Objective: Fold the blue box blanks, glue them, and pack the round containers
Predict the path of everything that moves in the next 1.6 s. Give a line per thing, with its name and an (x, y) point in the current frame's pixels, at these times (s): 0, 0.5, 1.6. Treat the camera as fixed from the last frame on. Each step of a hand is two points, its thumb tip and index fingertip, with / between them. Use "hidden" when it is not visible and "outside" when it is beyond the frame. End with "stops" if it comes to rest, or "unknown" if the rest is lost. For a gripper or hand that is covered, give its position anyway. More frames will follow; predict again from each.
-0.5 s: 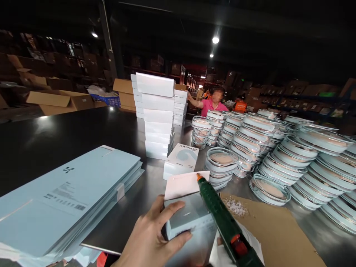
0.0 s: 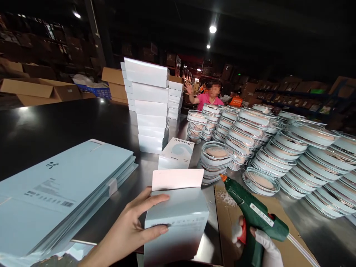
green hot glue gun: (256, 217) (249, 233) (249, 233)
light blue carton: (177, 221) (177, 224) (193, 192)
left hand: (162, 225)/(166, 199) (157, 249)/(167, 214) (138, 201)/(138, 183)
right hand: (247, 228)/(240, 229) (225, 241)/(232, 205) (186, 203)/(195, 182)

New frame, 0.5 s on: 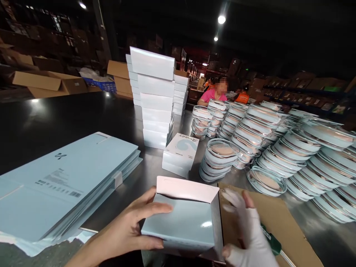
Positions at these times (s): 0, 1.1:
light blue carton: (182, 221) (199, 190)
left hand: (162, 245)/(172, 211) (145, 196)/(144, 178)
right hand: (230, 241)/(238, 205) (192, 200)/(202, 180)

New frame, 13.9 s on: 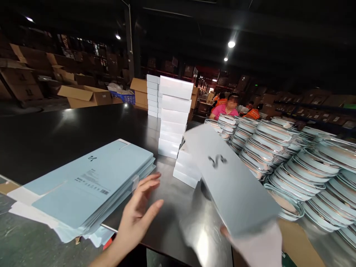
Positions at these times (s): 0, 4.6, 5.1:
green hot glue gun: (288, 260) hidden (273, 250)
light blue carton: (231, 182) (197, 142) (197, 142)
light blue carton: (89, 178) (182, 265) outside
left hand: (160, 196)/(160, 183) outside/(173, 240) outside/(170, 256)

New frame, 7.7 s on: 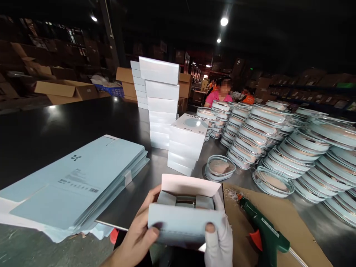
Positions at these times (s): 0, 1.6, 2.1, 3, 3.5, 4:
green hot glue gun: (264, 230) (215, 218) (263, 225) (256, 226) stops
light blue carton: (186, 215) (191, 207) (190, 212) (187, 214) (175, 208) (206, 120)
left hand: (161, 223)/(171, 214) (192, 217)/(193, 198) (181, 214)/(185, 194) (169, 225)/(170, 206) (159, 199)/(162, 191) (133, 185)/(138, 183)
right hand: (206, 227)/(199, 202) (209, 230)/(207, 230) (239, 226)/(235, 232) (211, 240)/(206, 214) (215, 215)/(230, 189) (205, 144)/(219, 122)

